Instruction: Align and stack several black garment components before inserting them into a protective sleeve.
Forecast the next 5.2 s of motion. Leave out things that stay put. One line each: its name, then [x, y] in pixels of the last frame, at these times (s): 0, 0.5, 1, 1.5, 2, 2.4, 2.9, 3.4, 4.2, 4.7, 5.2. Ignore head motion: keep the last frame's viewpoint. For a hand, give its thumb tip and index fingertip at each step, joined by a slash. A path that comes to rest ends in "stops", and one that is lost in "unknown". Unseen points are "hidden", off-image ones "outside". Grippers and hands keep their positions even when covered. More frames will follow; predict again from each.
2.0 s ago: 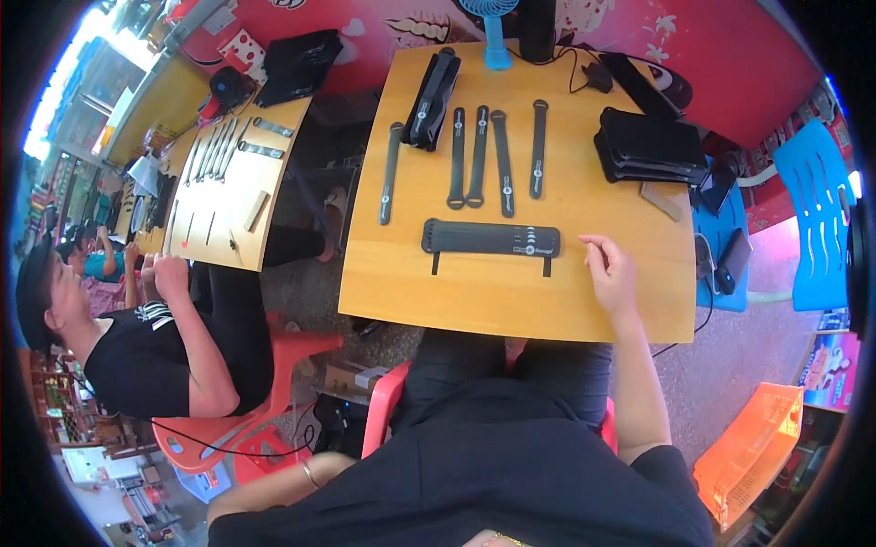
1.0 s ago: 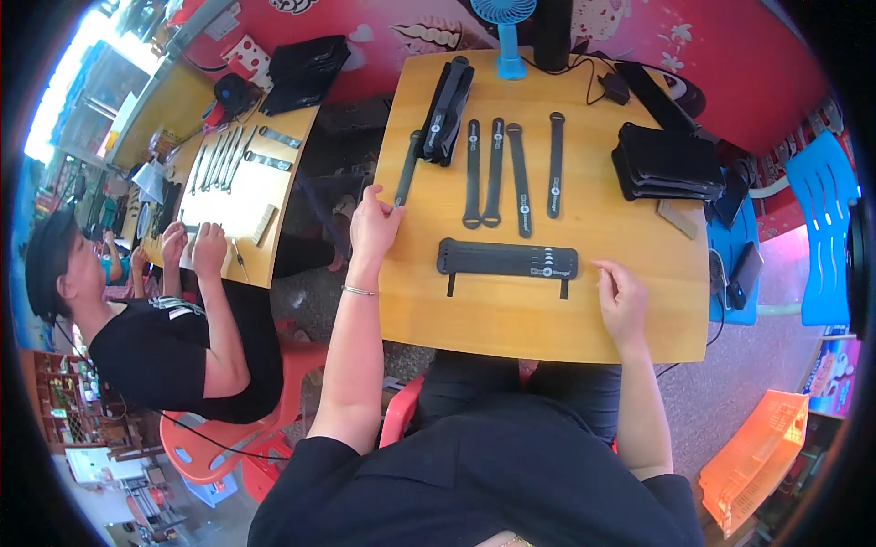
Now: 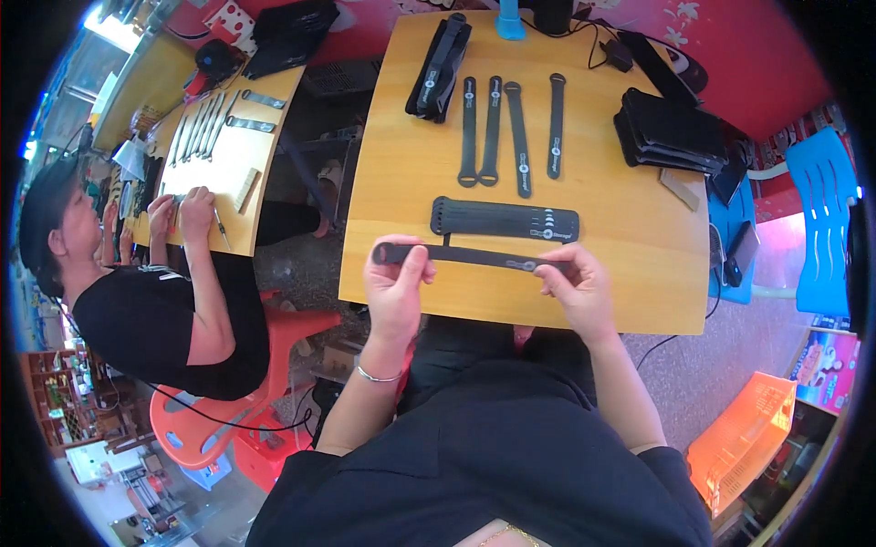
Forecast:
black hook-and-loop strap with white logo: [472, 256] [504, 245] [502, 226] [502, 222] stops
left hand: [423, 246]/[418, 238] [431, 258]/[439, 245] [429, 241]/[431, 228] [432, 236]/[428, 221] stops
right hand: [538, 267]/[542, 257] [581, 260]/[582, 248] [584, 253]/[580, 240] [582, 251]/[581, 238] [581, 251]/[581, 240] [580, 249]/[580, 238] stops

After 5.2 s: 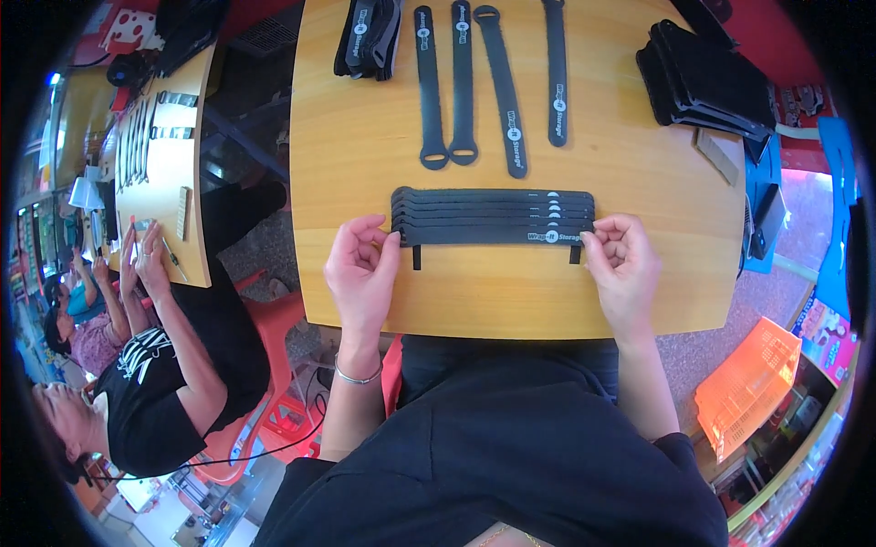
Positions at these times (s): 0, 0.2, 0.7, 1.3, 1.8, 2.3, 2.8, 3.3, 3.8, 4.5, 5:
left hand: [396, 233]/[385, 217] [396, 234]/[383, 218] [398, 235]/[389, 222] [400, 233]/[391, 223] [402, 232]/[391, 222] [400, 232]/[389, 221] [388, 236]/[383, 229] [539, 317]/[531, 244] [568, 321]/[555, 247] [572, 324]/[569, 256] [580, 322]/[579, 252]

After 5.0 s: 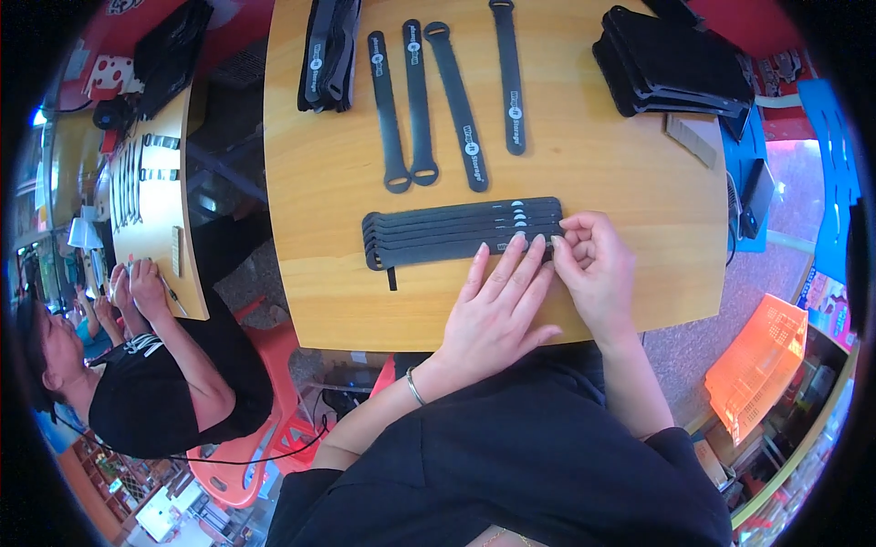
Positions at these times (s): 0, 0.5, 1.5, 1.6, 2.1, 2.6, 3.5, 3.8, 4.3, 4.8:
black hook-and-loop strap with white logo: [509, 75] [509, 75] [509, 75] [509, 75] [509, 75] [509, 75] [509, 75] [521, 71] [544, 81] [524, 87]
left hand: [561, 328]/[553, 258] [557, 326]/[551, 258] [560, 307]/[557, 266] [557, 308]/[560, 264] [438, 311]/[404, 263] [450, 301]/[416, 247] [493, 306]/[471, 246] [484, 296]/[472, 242] [481, 297]/[474, 253] [463, 125]/[417, 85]
right hand: [562, 238]/[570, 221] [562, 238]/[571, 219] [582, 234]/[591, 214] [589, 232]/[598, 215] [575, 243]/[569, 228] [475, 309]/[464, 257] [513, 96]/[542, 40] [523, 109]/[545, 63] [599, 116]/[598, 96] [601, 172]/[590, 137]

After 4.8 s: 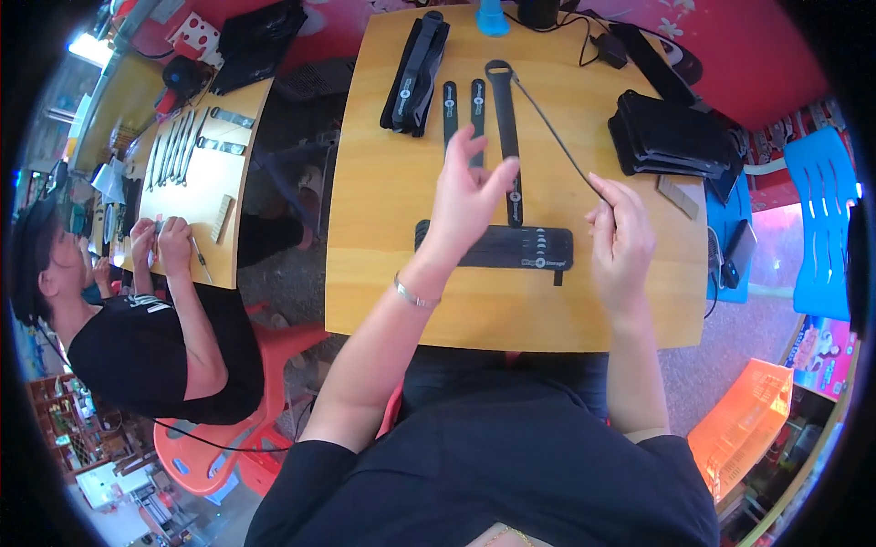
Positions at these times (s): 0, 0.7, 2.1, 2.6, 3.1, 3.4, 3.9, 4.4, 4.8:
black hook-and-loop strap with white logo: [558, 139] [616, 216] [497, 272] [494, 270] stops
black hook-and-loop strap with white logo: [509, 142] [530, 136] [524, 155] stops
left hand: [512, 162]/[481, 129] [548, 138]/[560, 136] [420, 275]/[421, 254] [416, 269]/[407, 241] [415, 264]/[405, 239] stops
right hand: [603, 205]/[597, 178] [695, 257]/[695, 234] [581, 275]/[579, 258] [576, 273]/[579, 260] [572, 271]/[579, 254] stops

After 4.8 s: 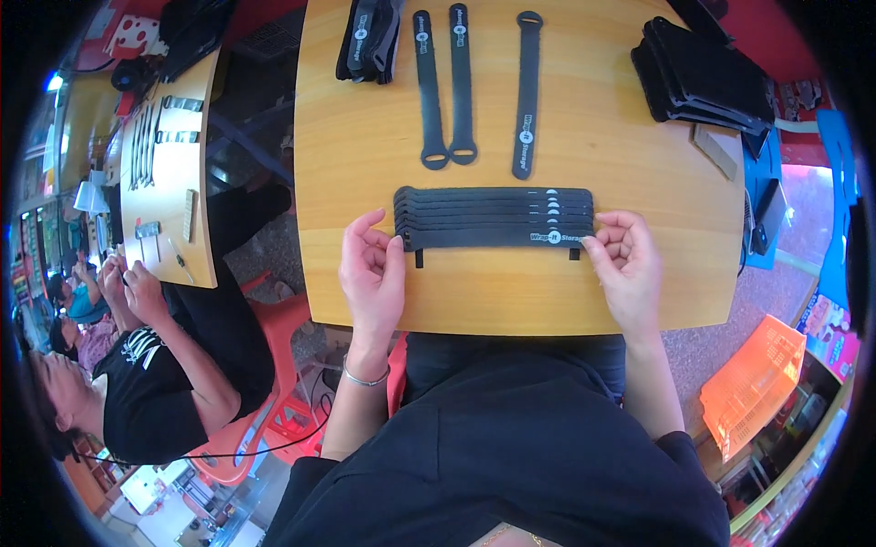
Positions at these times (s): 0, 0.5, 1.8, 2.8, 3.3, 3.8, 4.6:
left hand: [399, 238]/[386, 212] [398, 240]/[384, 212] [397, 240]/[384, 213] [397, 240]/[385, 215] [398, 240]/[385, 215] [399, 240]/[391, 219] [399, 247]/[416, 236]

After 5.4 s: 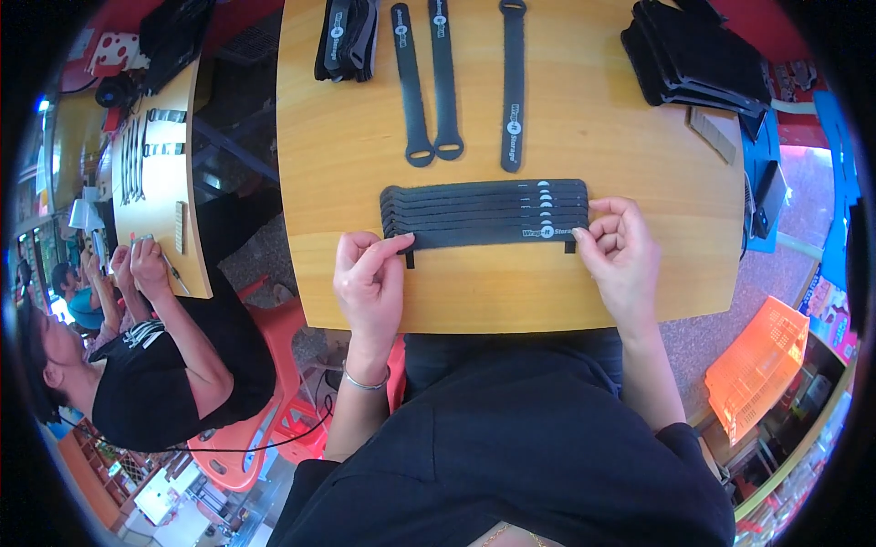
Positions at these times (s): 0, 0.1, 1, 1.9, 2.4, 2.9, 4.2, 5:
black hook-and-loop strap with white logo: [513, 83] [513, 83] [513, 83] [513, 83] [513, 83] [525, 63] [492, 274] [488, 245]
left hand: [394, 249]/[410, 236] [395, 250]/[409, 236] [401, 256]/[404, 230] [531, 288]/[525, 229] [549, 291]/[533, 223] [544, 296]/[535, 234] [418, 289]/[423, 272] [395, 247]/[387, 236]
right hand: [582, 228]/[595, 204] [582, 228]/[596, 204] [581, 225]/[604, 193] [539, 283]/[550, 235] [585, 245]/[590, 205] [524, 83]/[536, 50] [585, 259]/[581, 241] [593, 236]/[601, 225]

